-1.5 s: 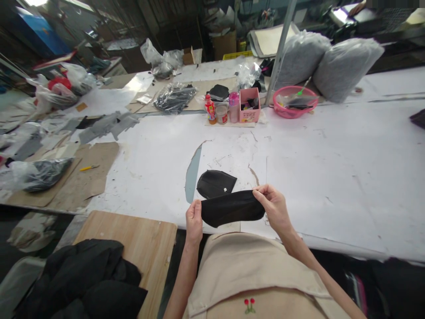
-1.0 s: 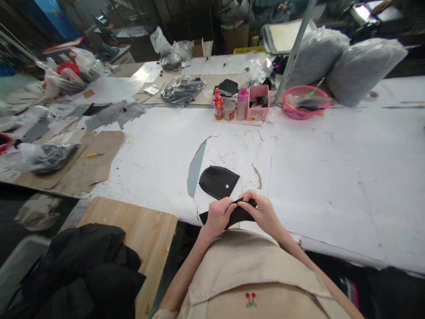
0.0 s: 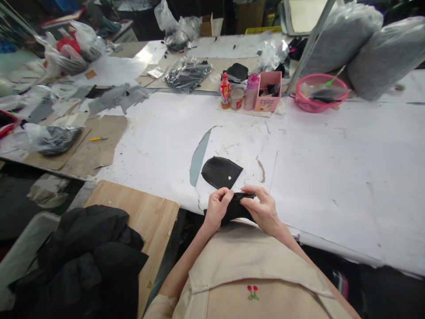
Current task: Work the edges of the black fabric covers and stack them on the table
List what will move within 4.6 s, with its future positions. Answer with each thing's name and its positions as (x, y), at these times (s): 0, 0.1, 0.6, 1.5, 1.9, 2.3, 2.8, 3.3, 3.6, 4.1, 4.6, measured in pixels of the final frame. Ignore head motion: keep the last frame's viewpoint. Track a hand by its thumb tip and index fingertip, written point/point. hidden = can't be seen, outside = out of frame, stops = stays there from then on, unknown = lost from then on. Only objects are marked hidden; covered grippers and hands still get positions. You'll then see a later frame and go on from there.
left hand: (232, 190)/(229, 201) (233, 191)/(229, 201) (235, 195)/(234, 199) (241, 198)/(239, 203) (242, 200)/(240, 204) (242, 203)/(241, 205) (241, 198)/(239, 203) (242, 202)/(241, 203) (243, 201)/(240, 203) (226, 192)/(223, 196) (221, 189)/(218, 195)
right hand: (244, 201)/(238, 204) (244, 200)/(237, 203) (244, 201)/(240, 203) (245, 199)/(244, 193) (245, 202)/(244, 194) (246, 200)/(242, 196) (245, 203)/(246, 203) (246, 199)/(247, 202) (246, 198)/(246, 202) (247, 199)/(249, 202) (249, 195)/(251, 202)

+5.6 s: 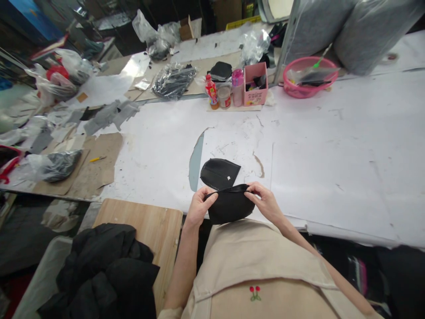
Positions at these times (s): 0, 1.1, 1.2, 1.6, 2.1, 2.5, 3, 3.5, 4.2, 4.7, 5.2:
left hand: (217, 194)/(212, 200) (217, 195)/(210, 201) (217, 195)/(210, 201) (218, 194)/(212, 200) (218, 196)/(212, 202) (221, 198)/(220, 201) (229, 200)/(227, 201) stops

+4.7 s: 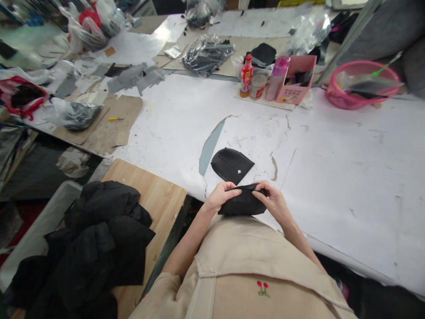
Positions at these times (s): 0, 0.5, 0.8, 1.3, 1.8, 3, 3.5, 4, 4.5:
black fabric cover: (243, 200) (245, 201) (245, 202) (245, 203) (245, 200) (249, 198) stops
left hand: (243, 191)/(238, 193) (245, 193)/(240, 194) (245, 193)/(239, 194) (246, 194)/(238, 194) (246, 192)/(239, 191) (243, 190)/(242, 188) (252, 193)/(250, 196) stops
right hand: (254, 192)/(257, 193) (256, 189)/(263, 194) (255, 191)/(260, 193) (253, 192)/(260, 196) (256, 190)/(262, 193) (257, 191)/(260, 194) (259, 199)/(259, 196) (259, 198)/(265, 194) (255, 199)/(258, 200)

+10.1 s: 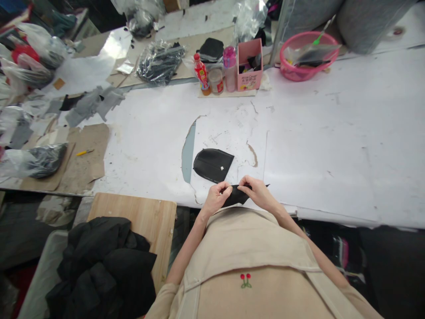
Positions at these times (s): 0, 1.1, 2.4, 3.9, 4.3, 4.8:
black fabric cover: (236, 196) (235, 191) (241, 191) (88, 243) stops
black fabric cover: (213, 165) (213, 165) (213, 165) (212, 167) (215, 184) (217, 186)
left hand: (232, 187)/(228, 195) (215, 178)/(212, 187) (230, 184)/(226, 192) unknown
right hand: (238, 187)/(241, 189) (261, 172)/(261, 180) (258, 170)/(262, 180) (220, 187)/(219, 183) (220, 177)/(218, 174) (219, 176)/(221, 174)

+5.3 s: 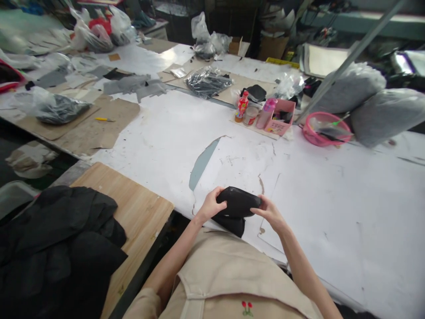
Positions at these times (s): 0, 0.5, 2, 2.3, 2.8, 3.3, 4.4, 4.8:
black fabric cover: (235, 206) (244, 212) (238, 207) (238, 208) (242, 208) (243, 213) (247, 211) (248, 210)
left hand: (226, 203)/(229, 194) (233, 212)/(236, 199) (219, 190)/(221, 193) (217, 192)/(216, 199) (219, 193)/(220, 194) (217, 193)/(218, 194) (215, 194)/(216, 198) (218, 195)/(219, 197)
right hand: (250, 208)/(250, 200) (253, 210)/(257, 212) (263, 204)/(263, 196) (252, 207)/(257, 200) (260, 201)/(262, 203) (260, 201)/(261, 204) (263, 203)/(266, 207) (264, 202)/(267, 207)

